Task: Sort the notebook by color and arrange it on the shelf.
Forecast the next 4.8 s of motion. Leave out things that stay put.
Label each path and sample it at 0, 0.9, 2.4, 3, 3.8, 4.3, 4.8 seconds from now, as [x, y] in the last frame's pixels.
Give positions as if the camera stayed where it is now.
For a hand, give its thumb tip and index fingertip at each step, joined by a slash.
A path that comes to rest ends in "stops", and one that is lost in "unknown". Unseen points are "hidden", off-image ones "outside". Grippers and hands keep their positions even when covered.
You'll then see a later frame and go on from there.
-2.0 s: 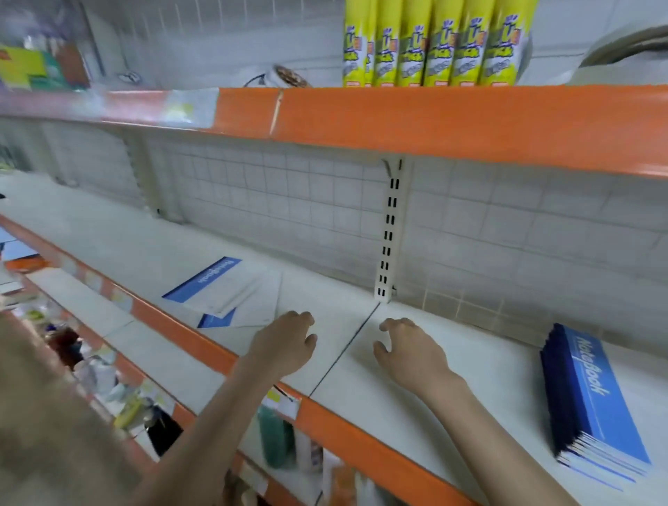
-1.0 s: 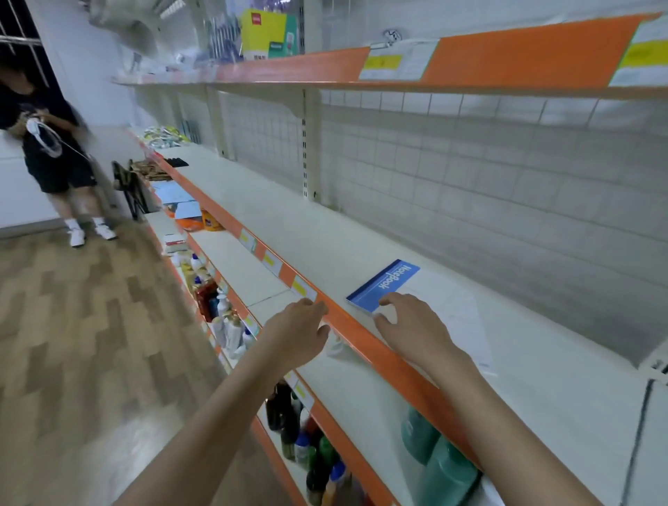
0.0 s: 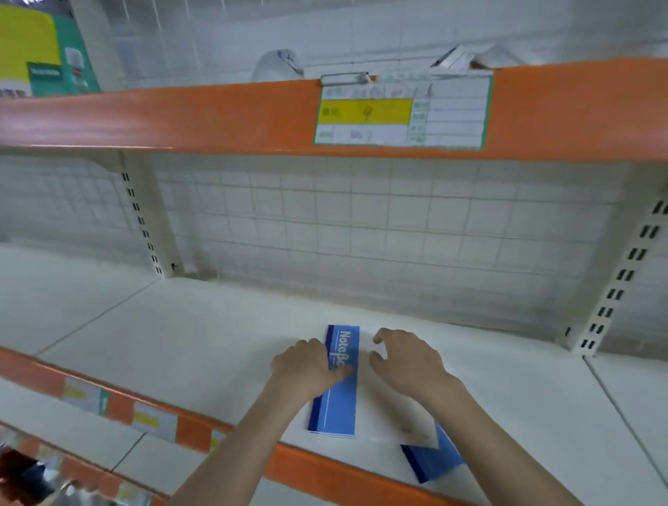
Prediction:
small bunch of blue and white notebooks: [365, 386] [364, 367] [374, 370] [335, 366] [312, 371] [333, 335] [321, 335]
single blue and white notebook: [444, 443] [444, 443] [444, 443] [434, 410] [338, 364] hidden hidden
left hand: [350, 365]/[316, 360] [348, 345]/[346, 341] [357, 334]/[358, 338] [311, 343]/[314, 337] [311, 329]/[317, 338] [311, 328]/[306, 303] [312, 314]/[308, 311]
right hand: [374, 346]/[374, 340] [318, 407]/[353, 352] [356, 366]/[374, 343] [383, 408]/[407, 388] [338, 341]/[343, 321] [361, 323]/[381, 317] [339, 318]/[337, 315]

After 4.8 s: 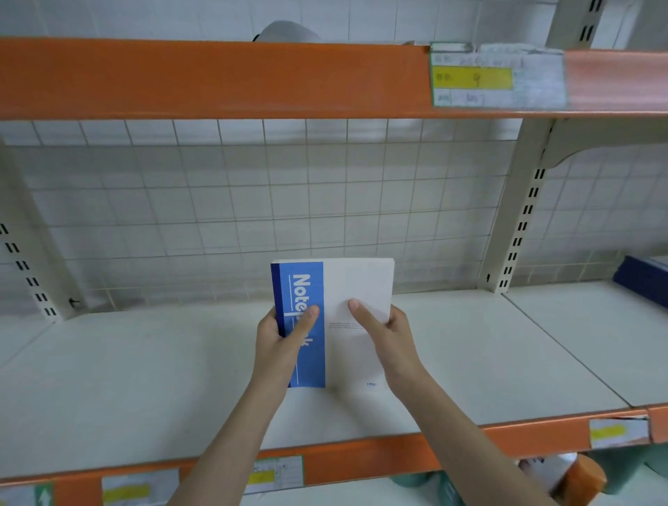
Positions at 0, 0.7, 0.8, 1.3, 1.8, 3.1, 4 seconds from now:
small bunch of blue and white notebooks: [333, 323] [355, 308] [385, 312] [575, 338] outside outside outside
left hand: [316, 306]/[311, 303] [346, 312]/[344, 303] [372, 305]/[368, 299] [535, 311]/[538, 319] outside outside outside
right hand: [350, 301]/[342, 300] [392, 306]/[387, 309] [421, 306]/[416, 317] [637, 347]/[612, 345] outside outside outside

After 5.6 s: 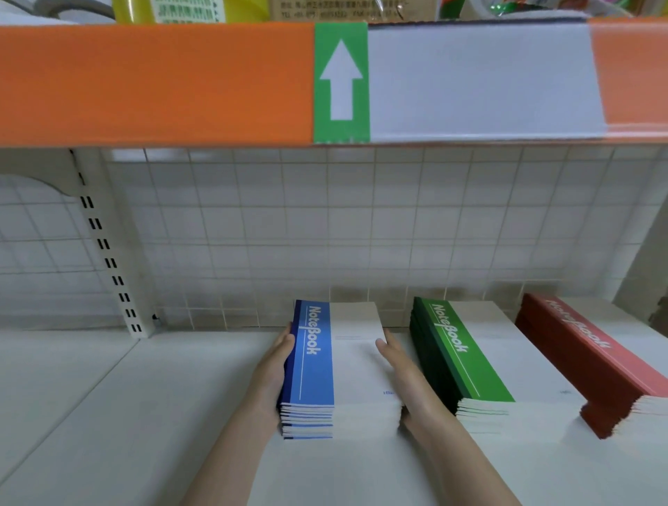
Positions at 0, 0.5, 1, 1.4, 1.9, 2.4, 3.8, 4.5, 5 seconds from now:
stack of green notebooks: [491, 363] [491, 363] [491, 363] [491, 363] [491, 363] [491, 363] [491, 363] [491, 363] [477, 361]
left hand: [301, 335]/[315, 340] [307, 454]/[302, 350] [301, 430]/[298, 350] [302, 430]/[300, 353] [307, 423]/[300, 356] [312, 410]/[301, 350] [299, 345]/[309, 345] [309, 322]/[312, 305] [448, 336]/[454, 329]
right hand: [369, 335]/[371, 323] [358, 447]/[359, 353] [363, 439]/[363, 361] [359, 427]/[361, 366] [359, 426]/[362, 369] [354, 412]/[365, 353] [377, 361]/[364, 353] [393, 317]/[396, 308] [528, 333]/[535, 336]

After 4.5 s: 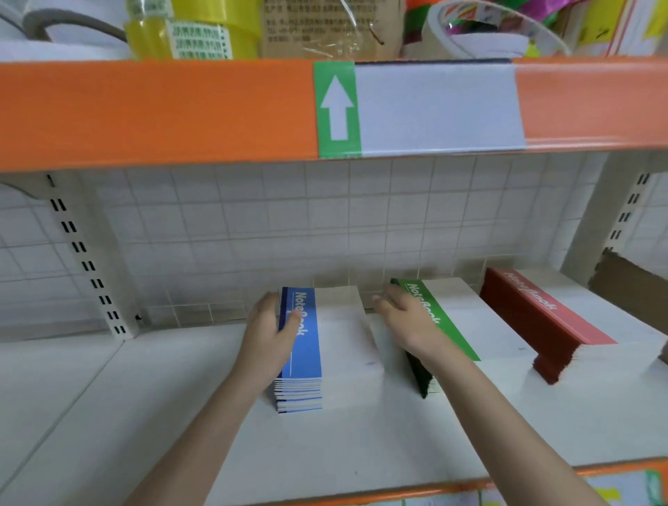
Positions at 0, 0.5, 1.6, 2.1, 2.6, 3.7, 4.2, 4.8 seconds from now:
left hand: [298, 307]/[299, 292] [424, 310]/[428, 304] [480, 355]/[473, 329] [456, 386]/[438, 350] [454, 384]/[427, 345] [442, 393]/[426, 355] [443, 397]/[425, 356] [478, 344]/[463, 342]
right hand: [375, 297]/[377, 289] [490, 301]/[496, 304] [500, 372]/[483, 304] [498, 376]/[495, 310] [499, 376]/[496, 329] [507, 385]/[508, 339] [504, 389]/[501, 307] [502, 357]/[491, 332]

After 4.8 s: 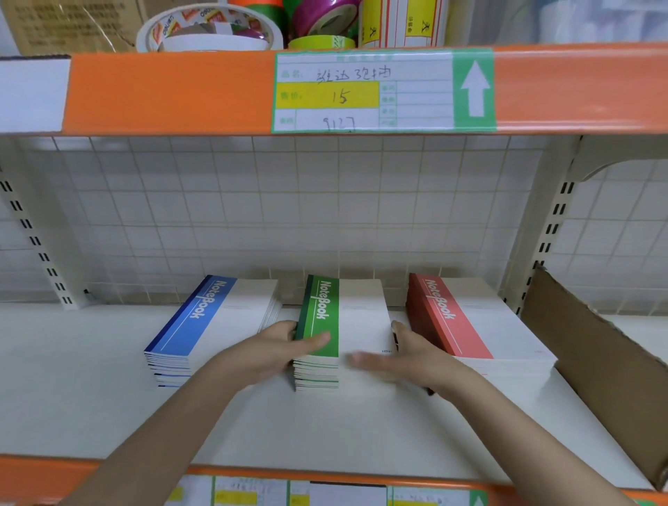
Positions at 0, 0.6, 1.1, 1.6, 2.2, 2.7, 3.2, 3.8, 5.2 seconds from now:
left hand: [332, 341]/[334, 340] [314, 311]/[314, 317] [406, 313]/[395, 285] [438, 320]/[439, 331] [470, 384]/[449, 342] [466, 390]/[442, 339] [456, 391]/[438, 340] [454, 398]/[437, 337] [432, 283]/[449, 301]
right hand: [349, 356]/[371, 334] [370, 304]/[382, 306] [496, 309]/[505, 293] [498, 317]/[503, 337] [509, 381]/[522, 338] [509, 388]/[520, 330] [512, 390]/[527, 321] [522, 378]/[536, 296] [494, 290]/[483, 306]

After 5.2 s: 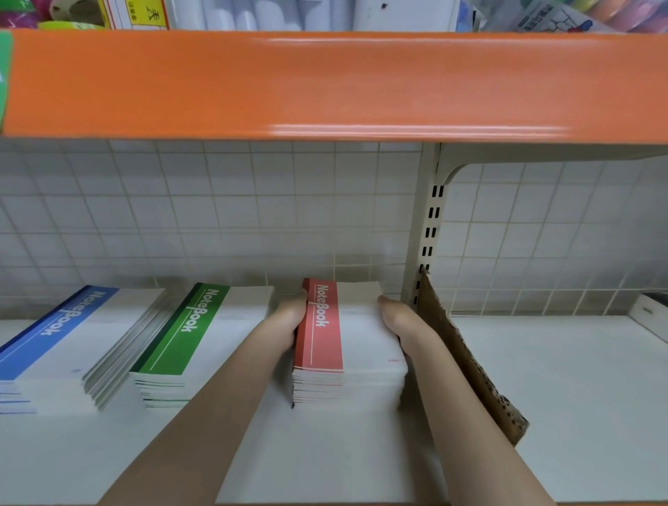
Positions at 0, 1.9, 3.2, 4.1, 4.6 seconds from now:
stack of blue notebooks: [75, 344] [75, 344] [75, 344] [77, 347] [93, 346]
stack of green notebooks: [204, 339] [212, 344] [225, 343] [235, 341] [235, 341]
left hand: [310, 291]/[322, 309] [212, 285]/[210, 294] [191, 308]/[204, 330] [89, 271]/[102, 278] [59, 290]/[76, 319]
right hand: [378, 296]/[373, 311] [266, 288]/[270, 299] [249, 302]/[254, 320] [137, 267]/[155, 274] [138, 300]/[150, 317]

